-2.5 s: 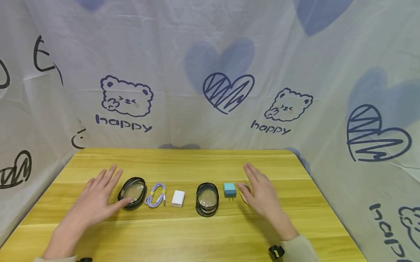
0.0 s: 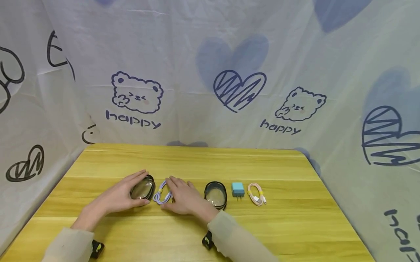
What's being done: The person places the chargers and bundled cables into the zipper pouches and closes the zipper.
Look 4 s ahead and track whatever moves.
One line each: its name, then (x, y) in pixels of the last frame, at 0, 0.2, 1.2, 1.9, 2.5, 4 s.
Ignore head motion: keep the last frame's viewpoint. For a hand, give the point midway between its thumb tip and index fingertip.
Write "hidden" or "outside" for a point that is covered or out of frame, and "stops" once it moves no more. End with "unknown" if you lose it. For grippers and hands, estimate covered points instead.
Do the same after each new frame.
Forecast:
black zipper pouch with clear lid: (142, 188) (143, 189) (144, 189) (144, 189) (146, 190) (153, 188)

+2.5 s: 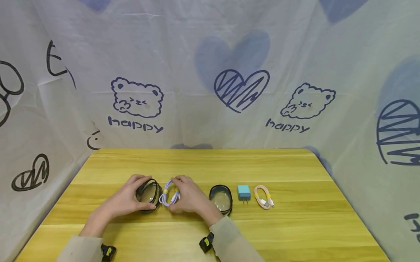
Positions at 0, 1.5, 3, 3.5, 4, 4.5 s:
coiled purple cable: (169, 194) (165, 198) (160, 199) stops
right hand: (172, 189) (165, 190) (162, 194) stops

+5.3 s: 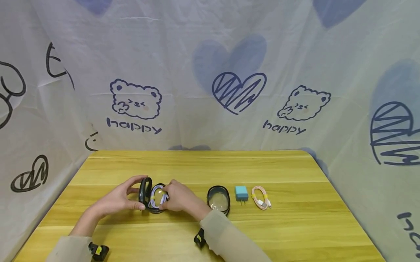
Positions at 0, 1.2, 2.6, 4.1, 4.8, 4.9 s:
white charger: hidden (188, 202) (189, 200) (161, 193) (157, 198) (157, 198)
right hand: (163, 196) (182, 188) (188, 196) (163, 189) (158, 193) (159, 193)

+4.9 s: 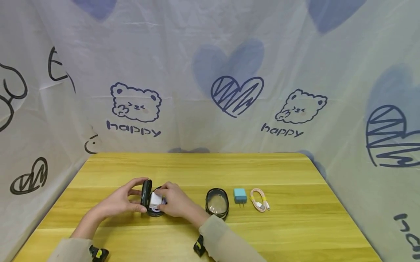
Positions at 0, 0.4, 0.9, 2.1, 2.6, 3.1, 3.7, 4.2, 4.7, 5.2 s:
black zipper pouch with clear lid: (152, 199) (153, 199) (157, 199) (156, 200) (156, 200) (159, 200) (160, 200) (159, 200) (159, 199) (164, 200)
left hand: (149, 189) (151, 188) (160, 189) (161, 191) (161, 192) (164, 194) (165, 194) (163, 196) (158, 197) (164, 195)
right hand: (158, 195) (159, 195) (173, 184) (166, 201) (167, 200) (168, 188) (167, 189) (167, 187) (168, 190) (174, 196)

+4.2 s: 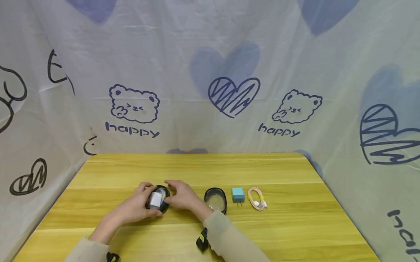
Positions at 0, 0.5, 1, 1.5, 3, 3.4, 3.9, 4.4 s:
right hand: (165, 187) (166, 190) (173, 196) (180, 190) (178, 191) (177, 192) (178, 192) (175, 186)

